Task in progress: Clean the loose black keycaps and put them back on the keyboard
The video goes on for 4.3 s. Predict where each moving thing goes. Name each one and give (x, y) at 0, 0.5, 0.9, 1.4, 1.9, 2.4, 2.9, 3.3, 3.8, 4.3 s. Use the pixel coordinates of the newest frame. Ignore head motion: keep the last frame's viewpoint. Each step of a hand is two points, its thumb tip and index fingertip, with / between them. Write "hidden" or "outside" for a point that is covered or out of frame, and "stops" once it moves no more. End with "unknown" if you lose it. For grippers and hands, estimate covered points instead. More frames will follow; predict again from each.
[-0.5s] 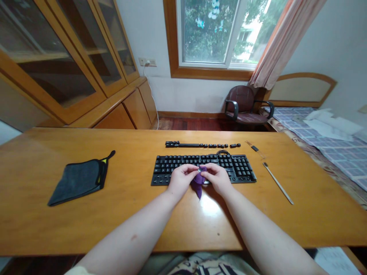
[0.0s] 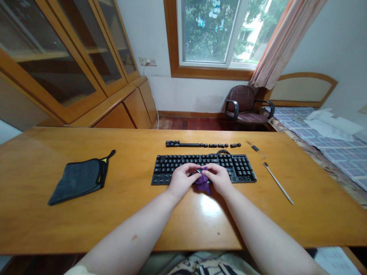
purple cleaning cloth: (202, 183) (200, 179) (202, 176) (199, 178) (200, 183) (200, 182) (201, 179) (203, 179) (202, 174) (198, 179)
left hand: (200, 175)/(200, 168) (197, 170)/(197, 163) (198, 172)/(200, 166) (196, 171)/(196, 158) (198, 173)/(199, 165) stops
right hand: (202, 172)/(202, 170) (202, 173)/(200, 169) (206, 168)/(203, 161) (201, 173)/(198, 163) (202, 173)/(202, 170) (202, 174)/(201, 169) (202, 171)/(202, 167) (204, 170)/(203, 166) (203, 171)/(201, 163) (200, 174)/(199, 163)

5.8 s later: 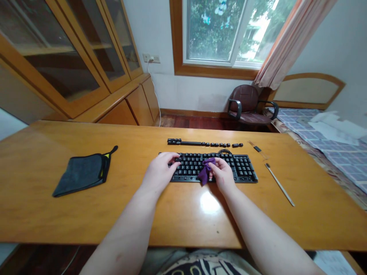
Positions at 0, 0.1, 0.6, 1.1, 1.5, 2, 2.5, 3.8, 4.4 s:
left hand: (179, 163)/(180, 158) (176, 167)/(177, 162) (177, 176)/(176, 171) (177, 175)/(175, 170) (175, 172)/(177, 169) (174, 173)/(176, 169) (175, 172)/(177, 170) (178, 177)/(177, 177) (175, 135)/(174, 135)

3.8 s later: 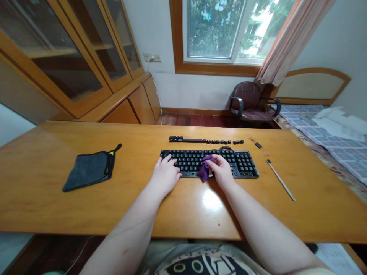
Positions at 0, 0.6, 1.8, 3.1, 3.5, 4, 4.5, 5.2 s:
purple cleaning cloth: (205, 168) (204, 169) (204, 169) (199, 171) stops
black keycap: hidden hidden (191, 129) (198, 161) (199, 162) stops
left hand: (181, 173)/(180, 173) (177, 133)/(176, 133) (193, 130)/(191, 130) (199, 165)/(197, 158) (198, 163)/(197, 159) (200, 164)/(198, 160) stops
right hand: (207, 161)/(207, 159) (206, 162)/(205, 161) (205, 161)/(204, 160) (203, 164)/(201, 157) stops

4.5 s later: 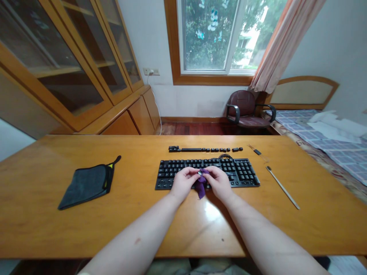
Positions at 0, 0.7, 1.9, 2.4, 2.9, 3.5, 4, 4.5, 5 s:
purple cleaning cloth: (201, 184) (200, 185) (200, 184) (199, 183) (201, 184) (203, 185) (203, 181) (202, 185) (205, 178)
left hand: (200, 176)/(199, 172) (201, 176)/(199, 173) (201, 175)/(199, 170) (200, 175)/(201, 170) (201, 175)/(201, 171) (202, 178)/(202, 172) (200, 178)/(200, 172) (198, 180)/(201, 174) (197, 174)/(199, 164)
right hand: (204, 175)/(202, 173) (204, 176)/(202, 173) (205, 175)/(203, 172) (202, 177)/(202, 172) (203, 177)/(204, 173) (205, 176)/(204, 173) (204, 178)/(204, 170) (204, 176)/(203, 174) (208, 170)/(208, 168)

